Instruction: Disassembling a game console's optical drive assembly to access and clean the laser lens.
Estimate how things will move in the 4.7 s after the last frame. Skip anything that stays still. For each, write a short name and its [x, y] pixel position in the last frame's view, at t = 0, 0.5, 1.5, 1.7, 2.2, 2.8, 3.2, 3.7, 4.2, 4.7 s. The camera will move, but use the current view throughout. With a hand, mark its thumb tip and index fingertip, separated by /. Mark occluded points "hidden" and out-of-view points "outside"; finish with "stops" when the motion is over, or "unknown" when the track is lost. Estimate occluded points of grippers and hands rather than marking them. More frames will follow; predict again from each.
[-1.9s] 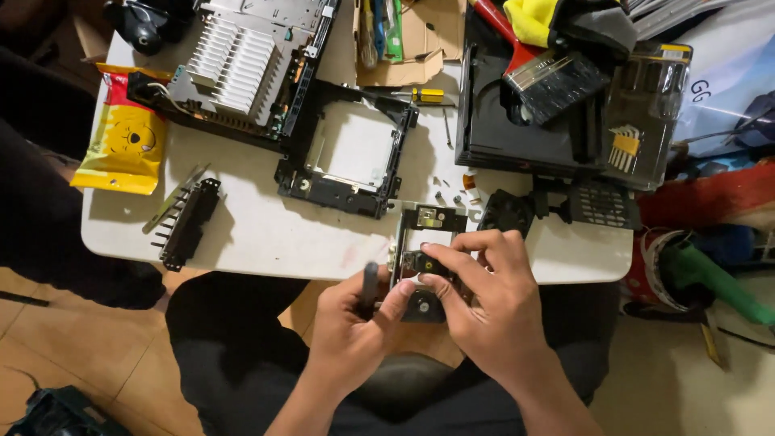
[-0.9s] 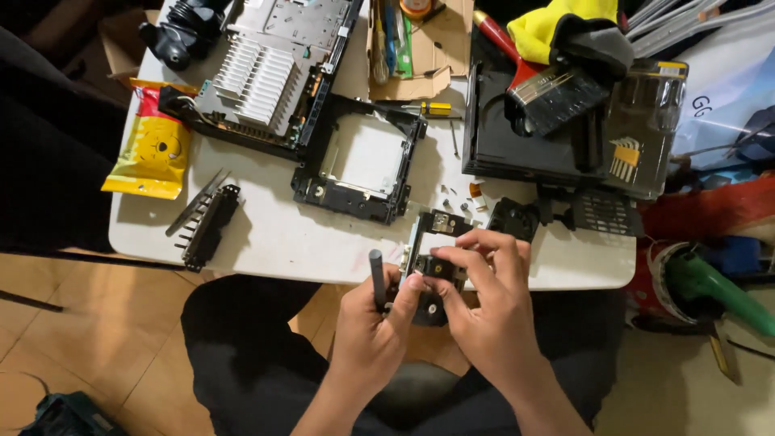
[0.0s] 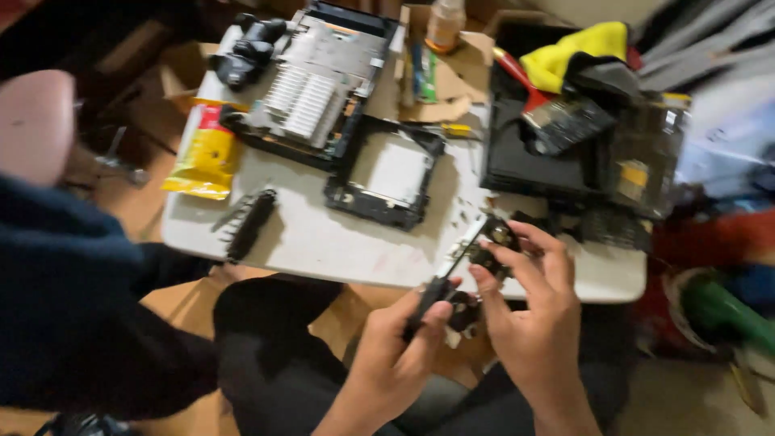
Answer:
optical drive laser assembly: [475, 269] [495, 297] [538, 306] [558, 326] [553, 334] [544, 334] [588, 342] [514, 327] [493, 330] [525, 336]
dark gray precision screwdriver: [423, 308] [416, 343] outside hidden hidden hidden hidden [397, 346] [404, 346] [435, 365]
left hand: [443, 306]/[458, 284] [448, 346]/[458, 331] [534, 364]/[551, 324] [575, 370]/[574, 354] [582, 372]/[560, 382] [579, 391]/[557, 425] [640, 395]/[623, 398] [474, 381]/[474, 367] [487, 406]/[462, 376] [533, 367]/[514, 387]
right hand: [479, 268]/[485, 243] [477, 300]/[491, 278] [523, 307]/[503, 277] [511, 363]/[496, 335] unknown

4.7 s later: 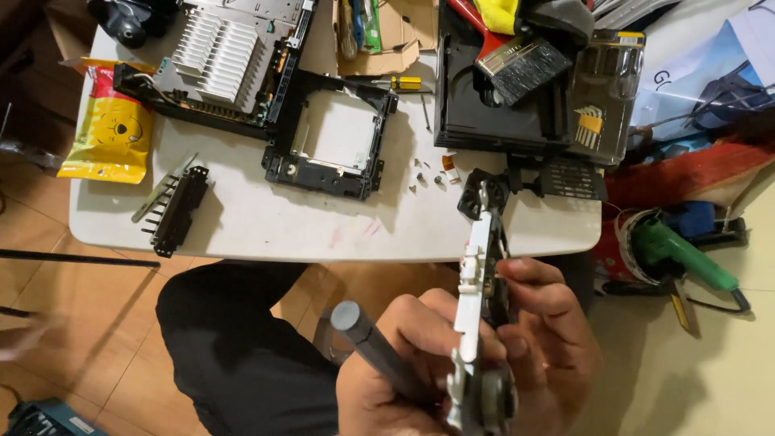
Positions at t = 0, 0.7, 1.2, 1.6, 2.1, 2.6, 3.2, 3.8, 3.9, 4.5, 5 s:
optical drive laser assembly: [482, 309] [452, 258] [405, 227] [398, 230] [404, 220] [406, 222] [404, 224] [402, 230] stops
dark gray precision screwdriver: [383, 356] [345, 287] [340, 247] [314, 167] [345, 162] [357, 169] [375, 187] [380, 192] [379, 191] [382, 197] [387, 189]
left hand: [491, 346]/[471, 369] [402, 293]/[431, 272] [360, 251]/[349, 245] [339, 189]/[334, 176] [372, 179]/[365, 155] [376, 188]/[369, 150] [380, 204]/[396, 175] [385, 207]/[391, 205] [389, 203]/[393, 196] [388, 208]/[393, 210] [392, 202]/[388, 197]
right hand: [517, 328]/[504, 299] [466, 262]/[483, 251] [404, 229]/[411, 214] [399, 228]/[401, 213] [405, 224]/[398, 206] [405, 225]/[397, 208] [407, 223]/[401, 205] [364, 192]/[364, 184] [370, 189]/[361, 182] [367, 207]/[360, 192] [368, 200]/[367, 180]

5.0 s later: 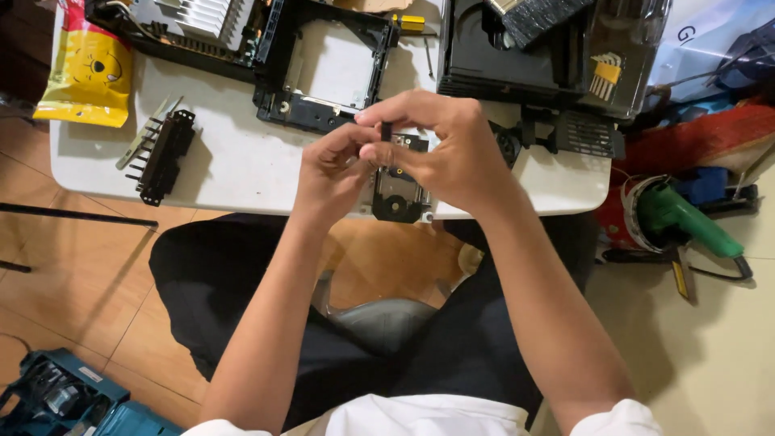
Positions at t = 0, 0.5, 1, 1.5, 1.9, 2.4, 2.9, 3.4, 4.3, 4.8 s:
dark gray precision screwdriver: [385, 136] [363, 116] [317, 128] [335, 130] [373, 150] [355, 196] [386, 231] [386, 235] stops
left hand: [390, 153]/[387, 147] [380, 146]/[380, 127] [340, 132]/[323, 116] [367, 148]/[354, 128] [384, 155]/[386, 140] [354, 190]/[359, 163] [387, 218]/[383, 184] [381, 220]/[391, 192] [391, 220]/[389, 197] [396, 220]/[390, 200]
right hand: [364, 144]/[362, 121] [401, 151]/[390, 106] [394, 180]/[403, 161] [396, 175]/[399, 156] [395, 176]/[398, 156] [397, 175]/[406, 154] [399, 178]/[408, 159] [400, 176]/[413, 161] [416, 181]/[415, 181] [432, 175]/[411, 160]

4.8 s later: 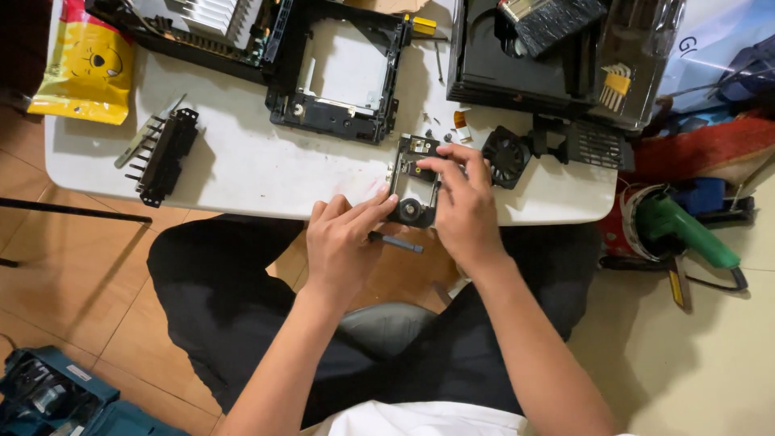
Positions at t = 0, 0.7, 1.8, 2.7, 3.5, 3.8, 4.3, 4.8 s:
optical drive laser assembly: [418, 182] [419, 184] [419, 186] [403, 188] stops
dark gray precision screwdriver: [394, 241] [392, 242] [391, 240] [358, 122] [356, 115] [357, 121] [379, 113] [347, 100]
left hand: [399, 225]/[395, 204] [398, 225]/[394, 205] [402, 225]/[393, 206] [390, 143]/[394, 115] [372, 138]/[376, 126] [375, 142]/[378, 128] [393, 152]/[395, 130] [376, 139]/[375, 115]
right hand: [439, 180]/[418, 165] [433, 184]/[424, 163] [421, 200]/[422, 186] [410, 191]/[411, 173] [398, 186]/[397, 169] [400, 180]/[398, 165] [403, 178]/[405, 169] [398, 172]/[396, 166]

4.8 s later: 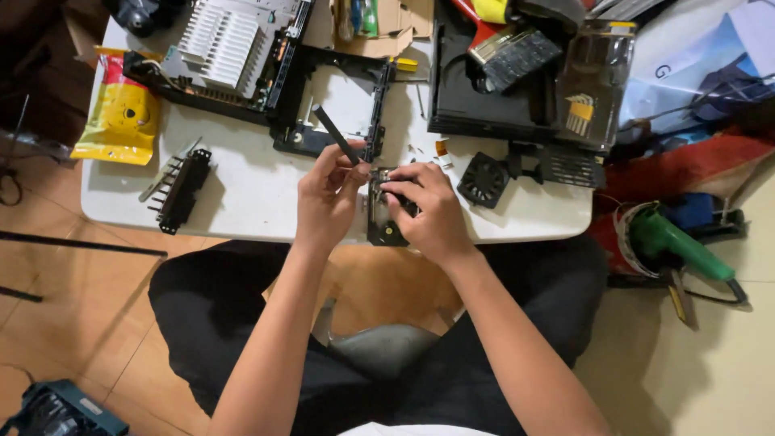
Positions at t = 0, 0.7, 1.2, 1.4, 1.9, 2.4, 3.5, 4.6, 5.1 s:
dark gray precision screwdriver: [337, 134] [322, 143] [339, 149] [343, 154] [368, 160] [371, 159] [371, 171] [315, 156] [362, 201]
left hand: [364, 166]/[361, 146] [356, 164]/[351, 152] [362, 175]/[361, 160] [363, 181]/[367, 158] [365, 189]/[385, 173] [374, 176]/[379, 174] [378, 176]/[380, 163] [336, 170]/[324, 138] [382, 257]/[378, 183]
right hand: [386, 195]/[384, 190] [382, 199]/[383, 187] [382, 201]/[382, 186] [381, 201]/[381, 187] [385, 164]/[375, 125] [347, 161]/[346, 142] [352, 155]/[362, 132] [374, 254]/[384, 189] [398, 231]/[382, 189]

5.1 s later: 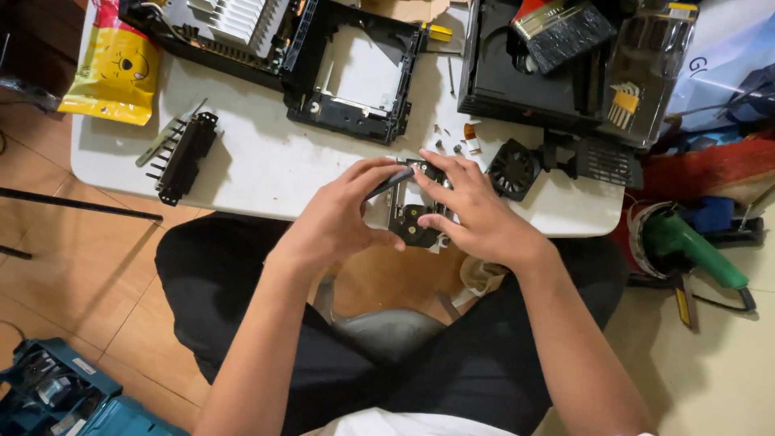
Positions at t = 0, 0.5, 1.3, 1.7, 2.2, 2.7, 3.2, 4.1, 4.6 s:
optical drive laser assembly: [417, 205] [416, 197] [413, 191] stops
dark gray precision screwdriver: [385, 185] [350, 151] [361, 120] [368, 122] [373, 128] [387, 133] [392, 137] [392, 149] [377, 140]
left hand: [402, 247]/[404, 167] [362, 173]/[371, 140] [392, 144]/[376, 111] [394, 148]/[382, 116] [395, 151]/[388, 122] [395, 156]/[399, 111] [398, 156]/[404, 131] [403, 160]/[403, 140] [391, 159]/[384, 121]
right hand: [420, 220]/[406, 173] [419, 197]/[414, 171] [412, 189]/[413, 164] stops

